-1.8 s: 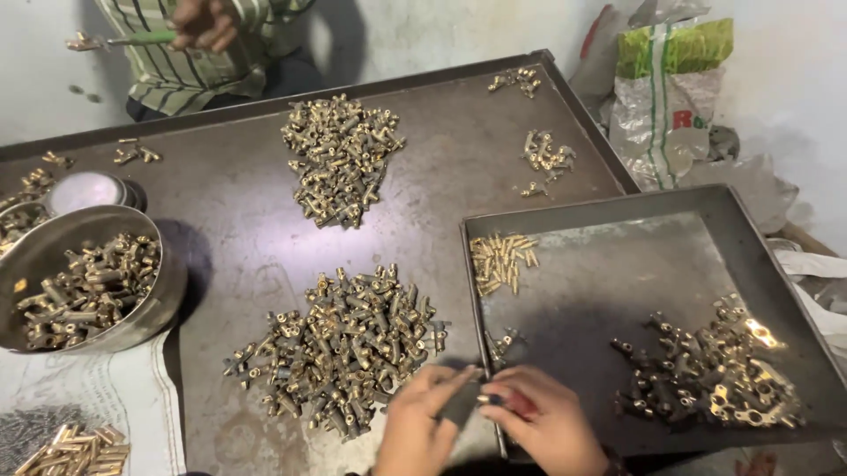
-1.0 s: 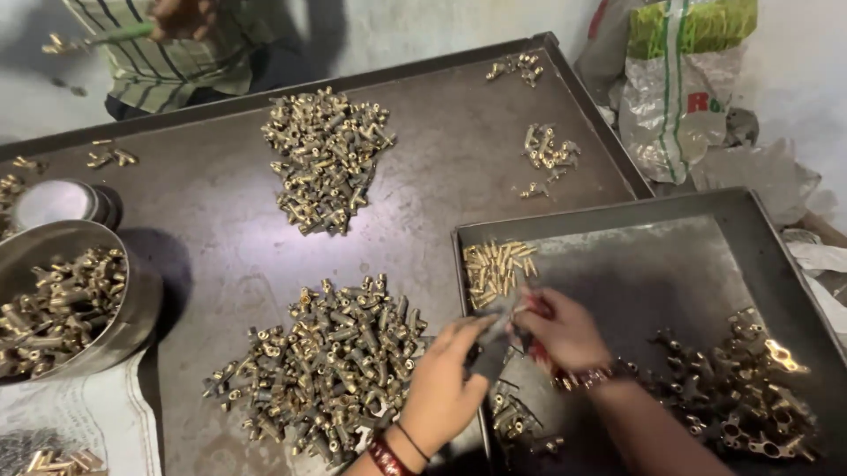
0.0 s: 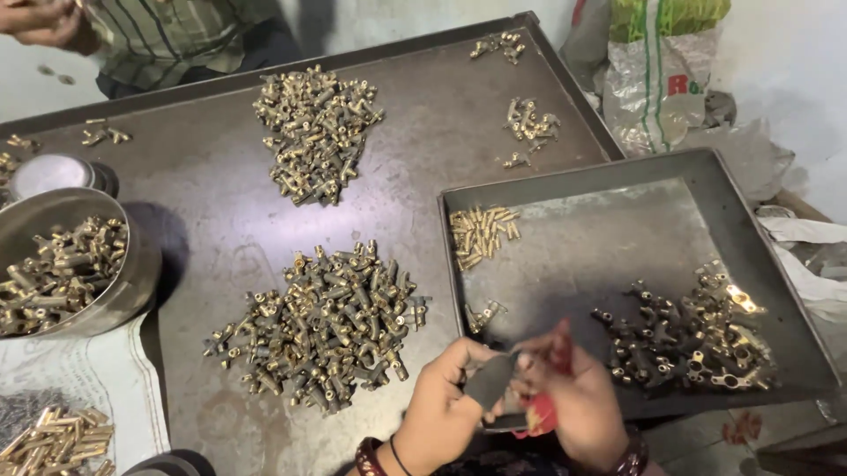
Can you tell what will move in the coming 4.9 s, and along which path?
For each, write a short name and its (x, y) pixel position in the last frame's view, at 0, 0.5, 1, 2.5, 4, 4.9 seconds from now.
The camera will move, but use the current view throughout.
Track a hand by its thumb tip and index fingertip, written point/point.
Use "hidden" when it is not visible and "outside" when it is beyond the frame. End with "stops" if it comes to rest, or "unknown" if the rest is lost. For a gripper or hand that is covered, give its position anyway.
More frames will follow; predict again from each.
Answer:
red-handled tool: (549, 386) (501, 313) (503, 410) (516, 234) (532, 373) (545, 354)
flat dark grey turning key: (490, 381) (438, 334) (453, 360) (406, 309) (462, 388) (472, 367)
left hand: (495, 372)/(497, 371) (445, 333)/(454, 309) (461, 356)/(471, 355) (400, 312)/(402, 289) (468, 374)/(472, 376) (465, 373)/(478, 343)
right hand: (537, 361)/(531, 349) (506, 317)/(501, 307) (506, 416)/(486, 379) (510, 233)/(522, 237) (507, 366)/(505, 354) (515, 349)/(521, 351)

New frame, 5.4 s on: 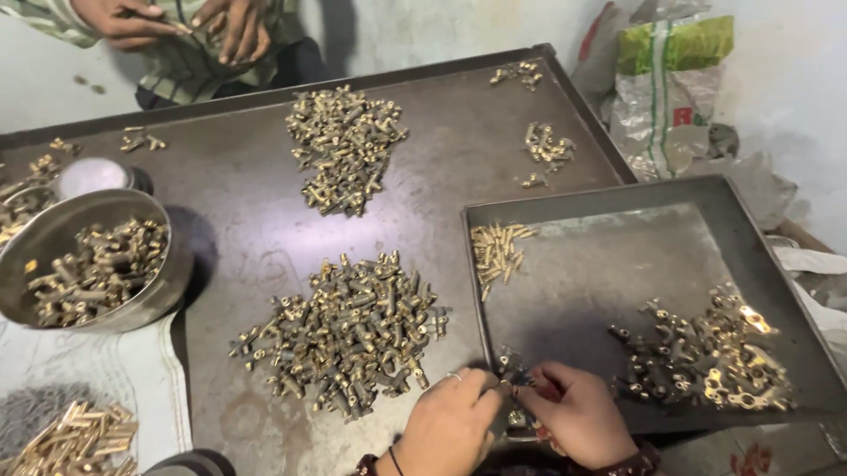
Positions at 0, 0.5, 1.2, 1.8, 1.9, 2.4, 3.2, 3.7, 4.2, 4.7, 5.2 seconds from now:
red-handled tool: (544, 391) (553, 382) (568, 368) (577, 382) (571, 380) (546, 368) (568, 406) (555, 388) (542, 370) (572, 403) (570, 403)
flat dark grey turning key: (413, 352) (353, 324) (454, 368) (423, 365) (404, 344) (455, 373) (446, 365) (418, 338) (454, 360) (495, 385) (468, 368)
small dark blue turning key: hidden hidden (540, 343) (577, 328) (573, 349) (564, 359) (547, 377) (536, 366) (526, 354) (544, 372) (560, 345)
left hand: (485, 427)/(503, 387) (350, 341)/(353, 298) (469, 365)/(477, 352) (446, 362)/(451, 355) (419, 345)/(427, 335) (467, 367)/(473, 354) (426, 382)/(448, 344) (411, 336)/(408, 316) (498, 354)/(505, 342) (507, 377)/(524, 373) (484, 370)/(494, 361)
right hand: (522, 391)/(531, 392) (503, 300)/(499, 293) (522, 360)/(518, 338) (570, 350)/(571, 349) (575, 359)/(581, 361) (534, 375)/(540, 363) (538, 380)/(536, 360) (517, 280)/(516, 278) (518, 360)/(520, 341) (542, 381)/(542, 357) (552, 358)/(547, 353)

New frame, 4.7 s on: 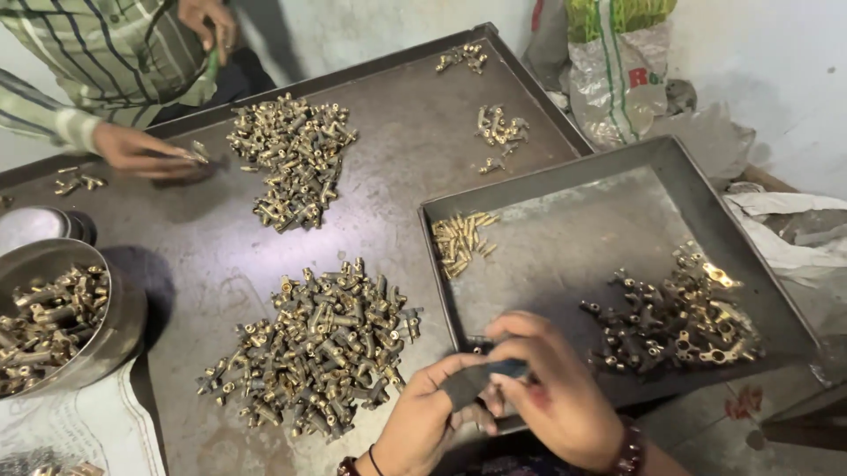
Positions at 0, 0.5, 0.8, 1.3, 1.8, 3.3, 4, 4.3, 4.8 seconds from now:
red-handled tool: (537, 395) (548, 387) (496, 353) (528, 398) (525, 438) (532, 395) (529, 418) (527, 429) (588, 412)
flat dark grey turning key: (464, 385) (437, 370) (436, 366) (466, 390) (337, 368) (463, 391) (449, 383) (460, 392) (372, 379)
small dark blue turning key: (507, 368) (533, 331) (525, 349) (509, 386) (499, 454) (543, 323) (540, 372) (538, 393) (536, 432)
left hand: (475, 375)/(493, 368) (452, 370)/(463, 359) (440, 361)/(448, 340) (464, 395)/(469, 367) (339, 374)/(340, 337) (475, 381)/(481, 366) (457, 379)/(466, 364) (464, 389)/(470, 378) (371, 387)/(376, 351)
right hand: (507, 376)/(503, 352) (526, 345)/(522, 340) (493, 366)/(507, 358) (500, 390)/(501, 371) (500, 447)/(494, 440) (530, 348)/(532, 342) (531, 406)/(503, 389) (526, 428)/(496, 400) (535, 441)/(515, 407)

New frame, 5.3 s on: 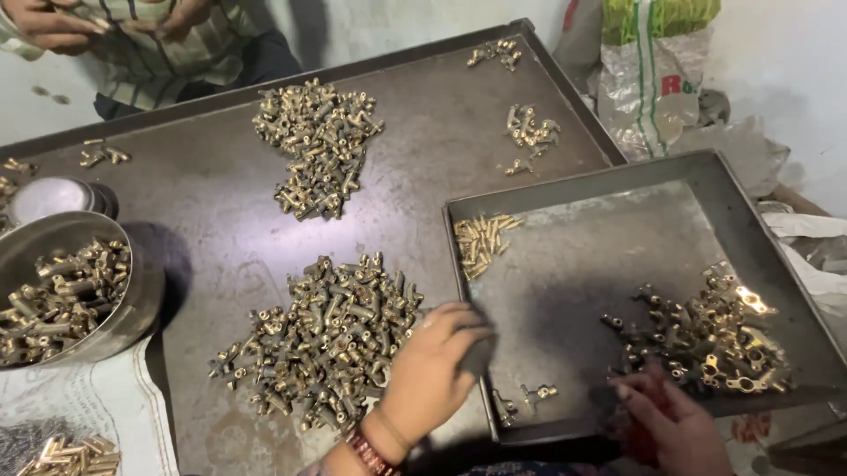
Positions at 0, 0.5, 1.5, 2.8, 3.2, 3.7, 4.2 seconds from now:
red-handled tool: (644, 413) (622, 381) (607, 363) (614, 361) (615, 361) (613, 360) (592, 368)
flat dark grey turning key: (476, 353) hidden hidden hidden hidden hidden (521, 355)
small dark blue turning key: (568, 411) (594, 385) (587, 386) (595, 376) (594, 375) (593, 374) (550, 339)
left hand: (467, 352)/(481, 324) (487, 244)/(482, 243) (485, 244)/(490, 235) (487, 249)/(485, 235) (486, 247)/(484, 232) (492, 243)/(489, 230) (527, 354)/(545, 339)
right hand: (624, 398)/(608, 390) (598, 378)/(611, 359) (592, 374)/(605, 362) (603, 361)/(615, 350) (603, 361)/(614, 350) (603, 361)/(615, 351) (576, 354)/(585, 333)

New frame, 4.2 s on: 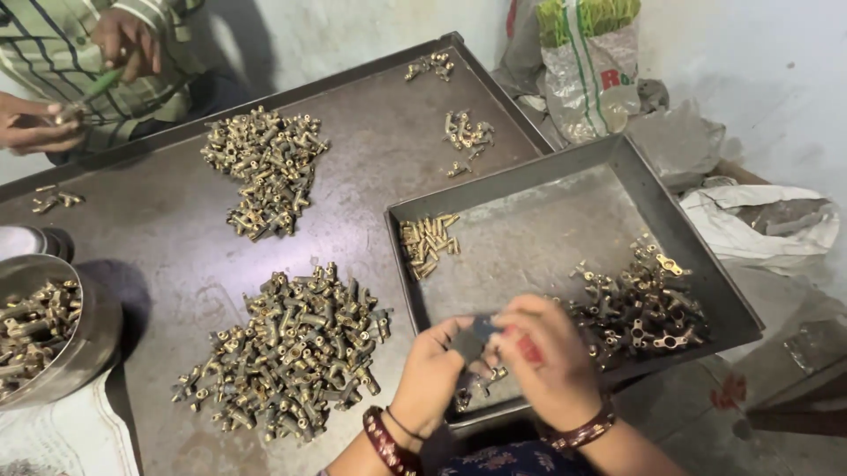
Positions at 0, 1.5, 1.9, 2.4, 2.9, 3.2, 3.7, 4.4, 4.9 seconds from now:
red-handled tool: (527, 348) (533, 357) (462, 342) (473, 247) (493, 328) (491, 355) (488, 388) (510, 363) (510, 381)
flat dark grey turning key: (467, 345) (444, 385) (410, 365) (332, 364) (426, 334) (424, 365) (422, 389) (442, 397) (397, 354)
small dark blue turning key: (487, 325) (498, 365) (486, 357) (472, 347) (457, 337) (448, 347) (450, 370) (479, 386) (503, 375)
left hand: (473, 343)/(488, 327) (456, 381)/(456, 367) (409, 374)/(412, 334) (328, 369)/(321, 327) (434, 325)/(438, 307) (433, 351)/(446, 343) (429, 375)/(438, 369) (443, 398)/(450, 374) (419, 411)/(445, 367)
right hand: (512, 336)/(517, 315) (506, 367)/(504, 354) (446, 351)/(450, 350) (469, 254)/(472, 242) (470, 321)/(469, 315) (476, 347)/(476, 323) (473, 368)/(471, 352) (485, 374)/(487, 373) (486, 385)/(483, 356)

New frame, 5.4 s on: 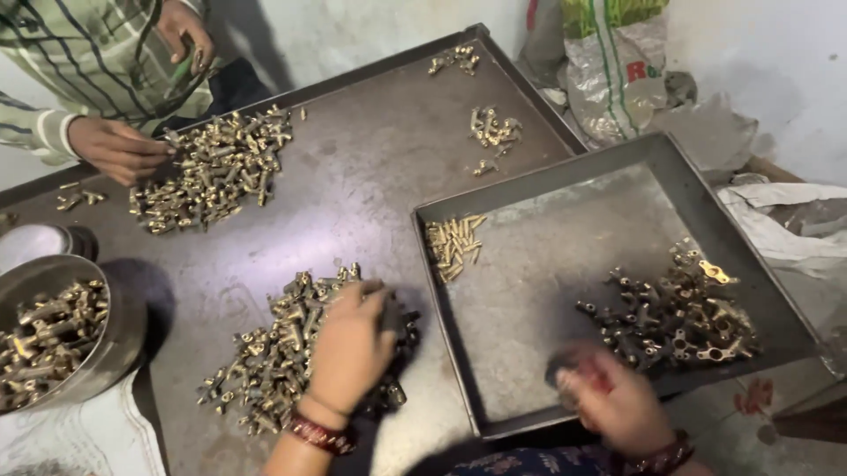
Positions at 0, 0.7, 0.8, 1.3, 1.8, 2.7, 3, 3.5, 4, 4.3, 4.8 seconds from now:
red-handled tool: (594, 377) (697, 403) (730, 374) (628, 354) (533, 407) (492, 248) (484, 249) (541, 294) (530, 337) (559, 323) (522, 372)
flat dark grey turning key: (389, 317) (570, 292) (552, 293) (563, 329) (553, 336) (457, 336) (432, 307) (475, 328) (464, 364) (440, 321) (450, 335)
small dark blue turning key: (560, 369) hidden hidden hidden hidden hidden hidden hidden (486, 346) (529, 361) hidden
brass valve fitting: hidden (587, 298) (575, 286) (588, 318) hidden hidden hidden (514, 316) (504, 355) (534, 355) (479, 368)
left hand: (387, 332)/(391, 291) (573, 305)/(583, 291) (556, 302)/(569, 285) (585, 331)/(596, 316) (566, 310)/(596, 317) (468, 330)/(471, 318) (438, 299)/(452, 284) (490, 320)/(493, 302) (477, 350)/(482, 348) (447, 314)/(464, 312) (457, 327)/(467, 310)
right hand: (567, 382)/(565, 357) (680, 403)/(655, 408) (705, 386)/(686, 374) (608, 371)/(604, 368) (508, 407)/(512, 407) (499, 251)/(500, 250) (501, 250)/(500, 248) (517, 306)/(515, 298) (506, 342)/(506, 330) (528, 333)/(519, 320) (498, 383)/(501, 367)

